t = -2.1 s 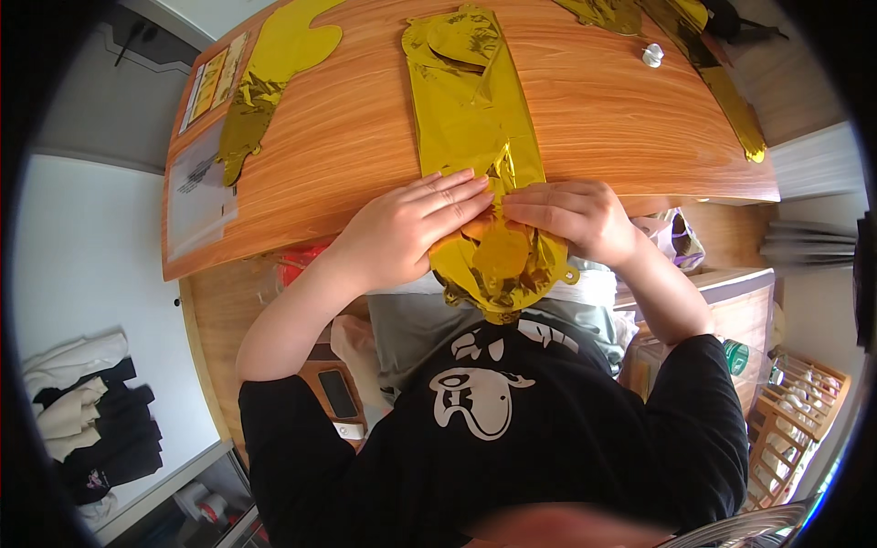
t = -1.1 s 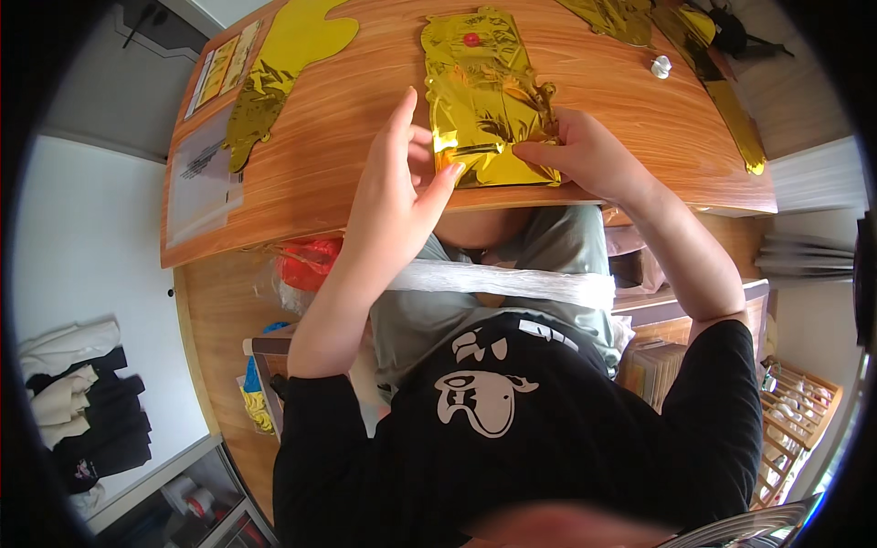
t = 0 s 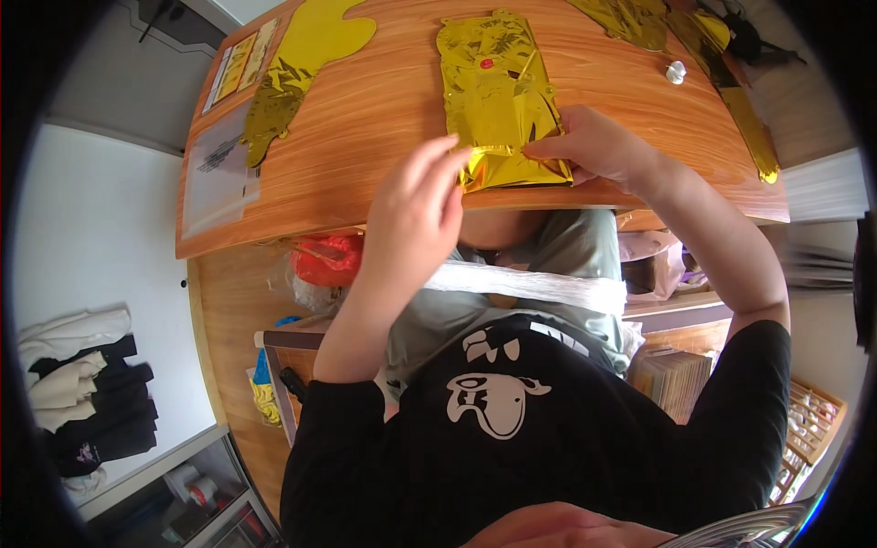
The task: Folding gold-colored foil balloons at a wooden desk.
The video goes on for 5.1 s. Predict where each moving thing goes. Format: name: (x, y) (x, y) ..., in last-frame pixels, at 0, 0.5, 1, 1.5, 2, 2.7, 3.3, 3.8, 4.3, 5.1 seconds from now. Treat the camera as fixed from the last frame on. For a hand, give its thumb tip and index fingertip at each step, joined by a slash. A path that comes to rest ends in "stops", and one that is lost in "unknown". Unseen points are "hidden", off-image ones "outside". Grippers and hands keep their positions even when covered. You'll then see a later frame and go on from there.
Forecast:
gold foil balloon: (500, 105) (501, 103) (502, 102) (501, 103) (502, 104) (507, 125) (514, 131) stops
left hand: (463, 193)/(462, 148) (500, 228)/(501, 182) (517, 233)/(506, 179) (515, 236)/(508, 183) (513, 233)/(512, 185) (455, 226)/(464, 218) (456, 235)/(460, 230) (455, 234)/(454, 230) (463, 230)/(447, 216) (467, 229)/(455, 214)
right hand: (526, 146)/(524, 145) (527, 149)/(528, 149) (565, 179)/(573, 144) (568, 185)/(579, 159) (559, 222)/(558, 194) (575, 231)/(572, 226) (583, 240)/(579, 237) (583, 244)/(578, 242) (584, 238)/(580, 234) (523, 228)/(498, 195)

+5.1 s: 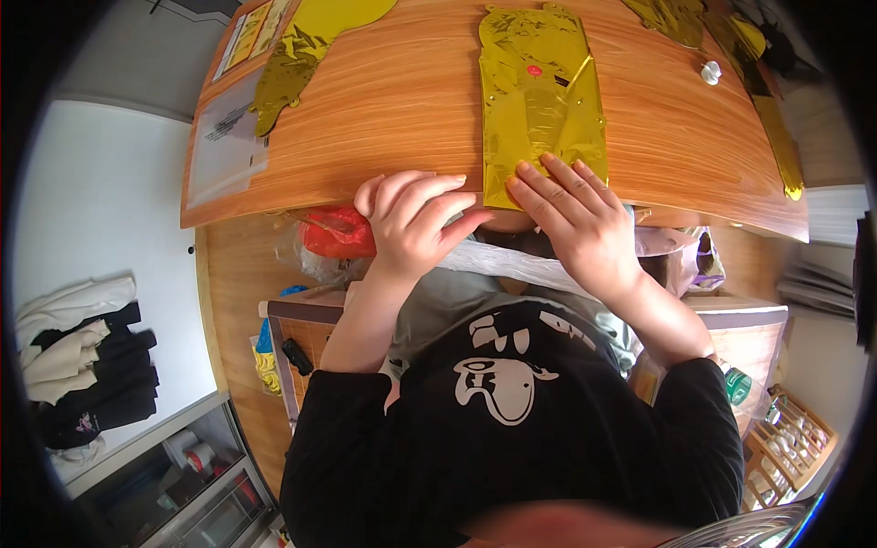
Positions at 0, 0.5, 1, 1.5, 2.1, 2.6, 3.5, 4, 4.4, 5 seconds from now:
gold foil balloon: (543, 110) (540, 108) (539, 107) (536, 108) (536, 109) (536, 109) (536, 114) (529, 115) (533, 138) (533, 146)
left hand: (483, 211)/(471, 195) (469, 232)/(477, 197) (485, 216)/(477, 199) (484, 212)/(476, 204) (482, 214)/(485, 200) (473, 212)/(478, 209) (475, 215)/(475, 166) (472, 201)/(492, 141) (478, 204)/(504, 159) (472, 206)/(498, 163)
right hand: (542, 215)/(519, 179) (545, 211)/(519, 179) (543, 215)/(517, 178) (545, 214)/(517, 178) (545, 212)/(514, 179) (542, 210)/(514, 178) (606, 207)/(608, 138) (608, 202)/(588, 139) (610, 206)/(577, 160) (611, 204)/(573, 151)

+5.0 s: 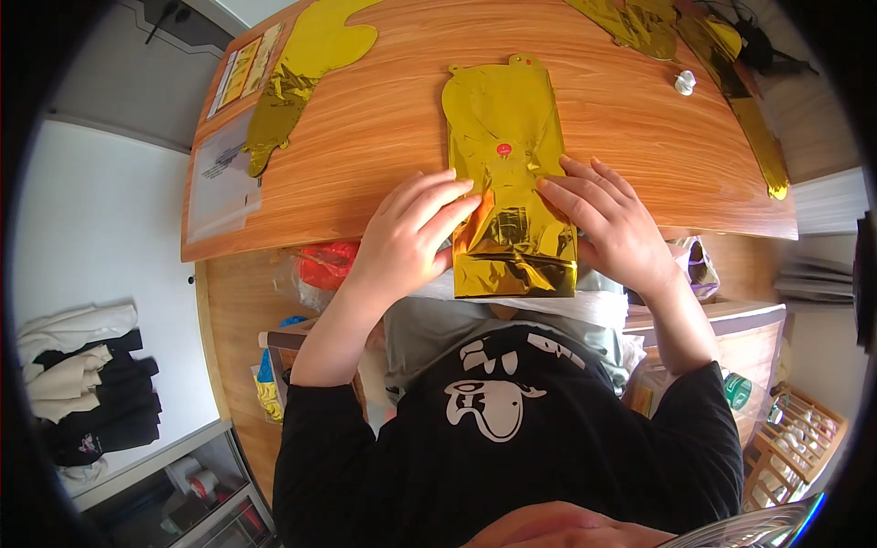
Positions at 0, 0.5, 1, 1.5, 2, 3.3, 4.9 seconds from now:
gold foil balloon: (508, 178) (506, 184) (508, 191) (509, 135) (506, 131) (515, 132) (504, 132)
left hand: (454, 240)/(475, 198) (455, 235)/(480, 193) (458, 226)/(476, 197) (458, 190)/(437, 141) (459, 177)/(424, 124) (511, 182)/(537, 119) (452, 193)/(466, 91)
right hand: (588, 228)/(546, 181) (571, 230)/(543, 186) (559, 225)/(544, 197) (554, 167)/(565, 148) (547, 150)/(581, 98) (567, 174)/(581, 139) unknown

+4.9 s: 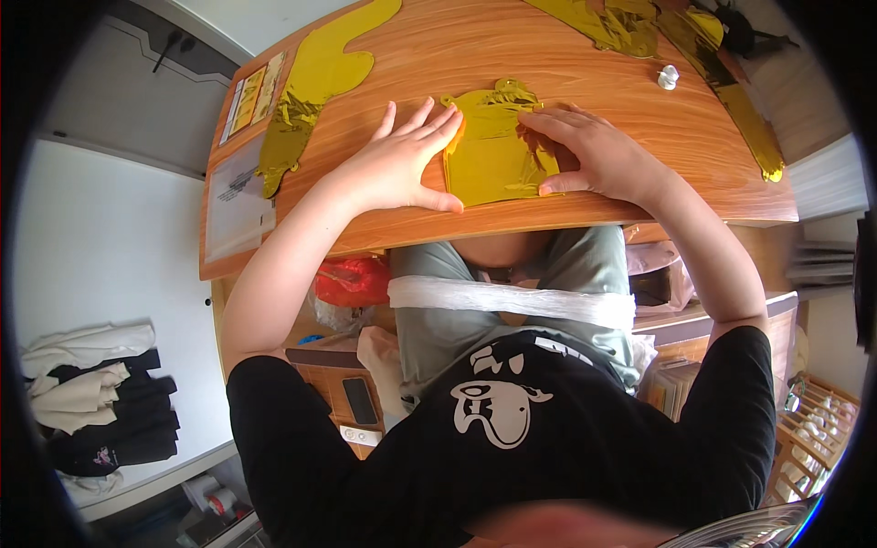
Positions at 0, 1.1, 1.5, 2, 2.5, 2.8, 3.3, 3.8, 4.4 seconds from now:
left hand: (452, 207)/(458, 110) (543, 189)/(508, 107) (539, 194)/(514, 112) (541, 198)/(511, 115) (540, 185)/(512, 113) stops

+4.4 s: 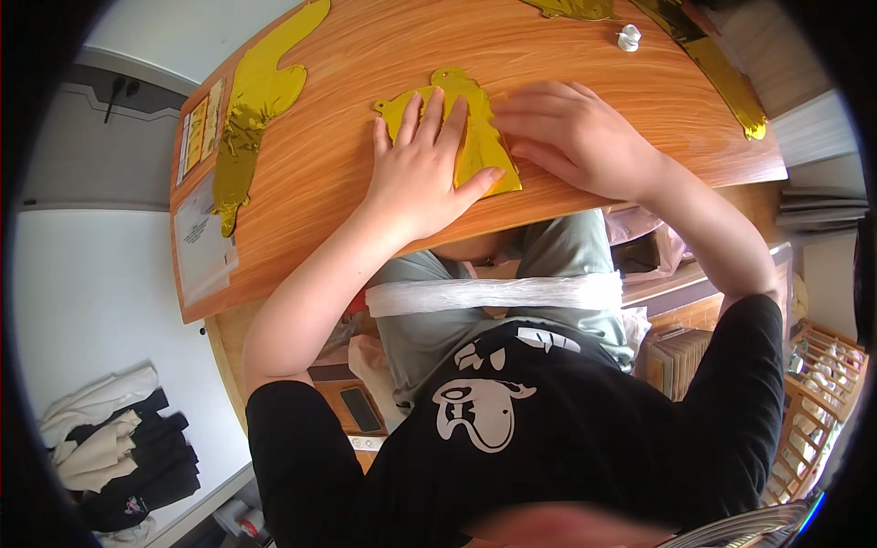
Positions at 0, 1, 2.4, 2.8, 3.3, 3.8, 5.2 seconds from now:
gold foil balloon: (448, 140) (443, 148) (455, 163) (469, 161) stops
left hand: (493, 174)/(455, 100) (421, 216)/(398, 128) (446, 239)/(396, 133) (406, 194)/(391, 136) (441, 246)/(434, 198) (450, 250)/(450, 246) (455, 250)/(456, 250)
right hand: (528, 165)/(502, 130) (518, 190)/(474, 96) (483, 157)/(449, 108) (439, 183)/(431, 133) stops

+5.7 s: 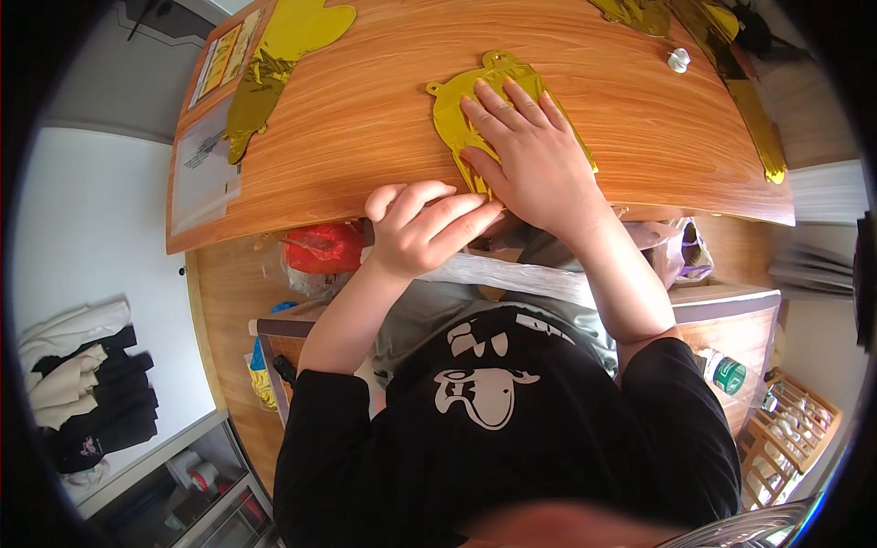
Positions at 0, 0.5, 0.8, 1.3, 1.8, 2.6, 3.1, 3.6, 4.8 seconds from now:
gold foil balloon: (510, 133) (510, 130) (504, 135) (499, 159) (514, 190) (505, 139) (519, 147) stops
left hand: (486, 210)/(490, 206) (484, 210)/(494, 204) (480, 211)/(493, 203) (459, 237)/(463, 234) (437, 244)/(431, 232) (444, 96)/(448, 62) (510, 130)/(525, 74) (510, 144)/(521, 73) (517, 148)/(526, 77)

